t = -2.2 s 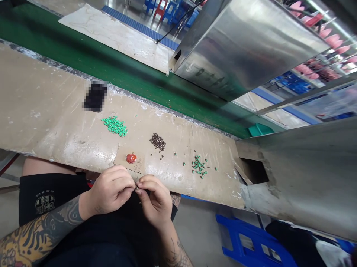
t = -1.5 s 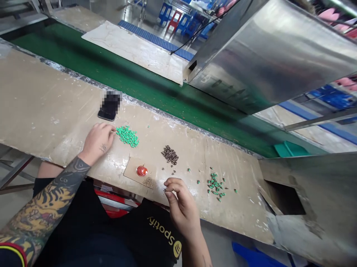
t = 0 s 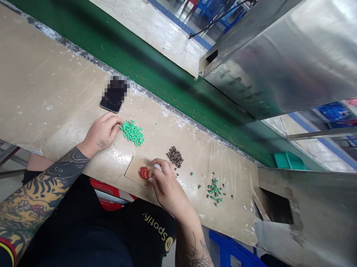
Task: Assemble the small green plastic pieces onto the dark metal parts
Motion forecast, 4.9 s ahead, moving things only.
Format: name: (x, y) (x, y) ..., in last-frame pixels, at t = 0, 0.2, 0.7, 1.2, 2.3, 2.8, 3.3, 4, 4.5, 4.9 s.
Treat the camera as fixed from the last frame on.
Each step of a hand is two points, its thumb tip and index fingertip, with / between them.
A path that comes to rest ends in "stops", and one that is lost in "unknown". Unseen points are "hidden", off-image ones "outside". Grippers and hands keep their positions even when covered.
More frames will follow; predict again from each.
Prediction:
small dark metal part: (148, 177) (153, 178) (166, 215) (167, 232) hidden (167, 244) (171, 254) (168, 253) (163, 247) (161, 242)
small green plastic piece: (120, 125) (121, 122) (153, 200) (160, 229) hidden (164, 241) (167, 250) (165, 250) (161, 244) (159, 239)
left hand: (116, 125)/(123, 124) (117, 123)/(120, 120) (151, 198)/(152, 202) (159, 223)/(160, 230) (149, 224)/(159, 245) (161, 242)/(172, 260) (167, 257)/(169, 251) (161, 247)/(166, 251) (152, 238)/(158, 246) (149, 237)/(153, 246)
right hand: (153, 177)/(149, 179) (157, 178)/(154, 180) (169, 213)/(167, 219) (170, 233)/(170, 243) (160, 230)/(157, 244) (164, 241)/(167, 246) (169, 250)/(171, 260) (169, 252)/(170, 261) (166, 248)/(167, 258) (166, 248)/(164, 256)

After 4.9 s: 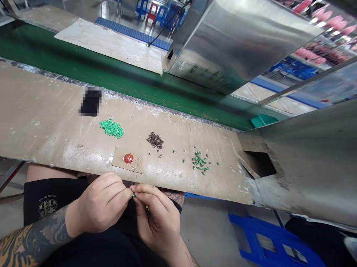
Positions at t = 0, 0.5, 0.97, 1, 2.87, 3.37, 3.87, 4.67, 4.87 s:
small dark metal part: hidden hidden hidden hidden hidden hidden hidden (148, 172) (123, 197)
left hand: (126, 196)/(130, 202) (128, 188)/(130, 195) (134, 192)/(131, 201) (134, 192)/(131, 201) unknown
right hand: (139, 200)/(132, 200) (137, 196)/(134, 191) (140, 193)/(137, 193) (140, 194)/(138, 193) (218, 152)/(216, 149) (199, 144)/(192, 142) (188, 158)/(187, 153) (151, 171)/(148, 173) (126, 199)/(126, 200)

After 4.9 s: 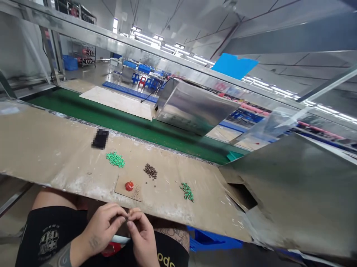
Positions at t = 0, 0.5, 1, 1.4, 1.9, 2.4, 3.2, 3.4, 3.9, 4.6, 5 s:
small dark metal part: (127, 218) (128, 219) (132, 213) (133, 209) (129, 207) (145, 200) (135, 187) (135, 188) (134, 187) (131, 201) (139, 199)
small green plastic piece: hidden hidden hidden hidden hidden hidden (117, 178) (116, 182) (118, 188) (123, 196) (122, 197)
left hand: (125, 216)/(127, 219) (128, 217)/(125, 224) (130, 209)/(129, 216) (129, 206)/(130, 211) (127, 204)/(127, 210) (116, 169)/(117, 171) (116, 177)/(117, 179) (115, 180)/(116, 182) (117, 188)/(117, 188) (123, 196)/(122, 198) (121, 197)/(121, 198)
right hand: (130, 220)/(130, 222) (128, 224)/(129, 224) (134, 213)/(131, 214) (134, 207)/(133, 212) (130, 206)/(130, 209) (147, 199)/(145, 201) (138, 186)/(135, 188) (138, 185)/(135, 189) (137, 185)/(135, 189) (134, 199)/(133, 201) (143, 199)/(141, 201)

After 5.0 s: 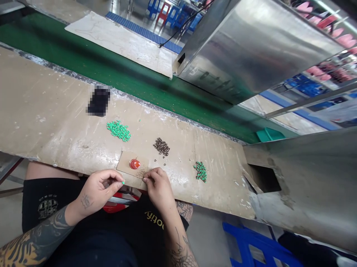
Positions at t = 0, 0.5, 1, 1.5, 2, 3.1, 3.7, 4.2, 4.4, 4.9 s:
small dark metal part: (143, 178) (134, 197) (132, 199) (136, 196) hidden (132, 207) hidden hidden hidden hidden
small green plastic piece: (123, 182) (130, 195) (130, 198) (132, 199) hidden (131, 205) hidden hidden hidden hidden
left hand: (122, 182)/(122, 183) (126, 192)/(130, 196) (126, 194)/(131, 200) (126, 196)/(130, 200) (125, 191)/(128, 195) (127, 199)/(130, 207) (125, 201)/(132, 212) (121, 179)/(125, 173) (116, 176)/(119, 173) (126, 189)/(130, 192)
right hand: (148, 178)/(146, 180) (134, 198)/(135, 200) (132, 198)/(133, 202) (139, 199)/(141, 202) (138, 208)/(131, 210) (135, 205)/(133, 209) (135, 205)/(132, 214) (173, 179)/(171, 178) (184, 171)/(183, 166) (159, 161)/(154, 163)

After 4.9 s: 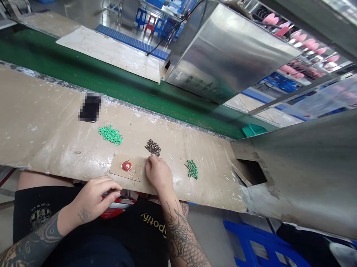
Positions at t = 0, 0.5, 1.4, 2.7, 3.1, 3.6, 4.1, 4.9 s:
small dark metal part: (148, 159) (133, 200) (125, 195) (130, 168) (129, 168) (133, 173) (123, 196) (122, 201)
small green plastic piece: hidden hidden hidden (112, 140) (110, 141) (107, 168) (120, 193) (121, 199)
left hand: (117, 191)/(121, 194) (135, 195)/(134, 199) (127, 193)/(125, 198) (109, 142)/(114, 142) (109, 142)/(111, 143) (111, 168)/(109, 168) (123, 192)/(120, 193) (123, 197)/(122, 199)
right hand: (150, 163)/(147, 165) (135, 195)/(134, 201) (132, 193)/(126, 198) (134, 169)/(131, 170) (133, 168)/(130, 170) (139, 173)/(135, 176) (129, 197)/(125, 202) (127, 197)/(124, 203)

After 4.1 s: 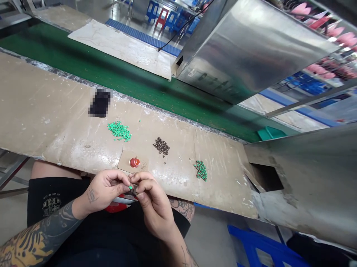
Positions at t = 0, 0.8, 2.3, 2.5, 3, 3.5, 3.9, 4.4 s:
small dark metal part: (135, 191) (134, 193) (191, 173) stops
small green plastic piece: (131, 188) (132, 192) (191, 173) stops
small dark metal part: (165, 163) (165, 163) (165, 160) (164, 162) (146, 187) (142, 185) (139, 186) (139, 192)
left hand: (133, 186)/(130, 187) (133, 191)/(132, 193) (117, 147)/(117, 149) (120, 159)/(121, 162) (149, 186)/(148, 189) (142, 183)/(141, 190) (139, 183)/(141, 192) (137, 189)/(136, 194)
right hand: (139, 192)/(136, 197) (137, 192)/(134, 197) (169, 165)/(166, 162) (167, 162)/(162, 163) (146, 187)/(146, 189) (146, 187)/(139, 183) (142, 190)/(136, 184) (145, 190)/(140, 193)

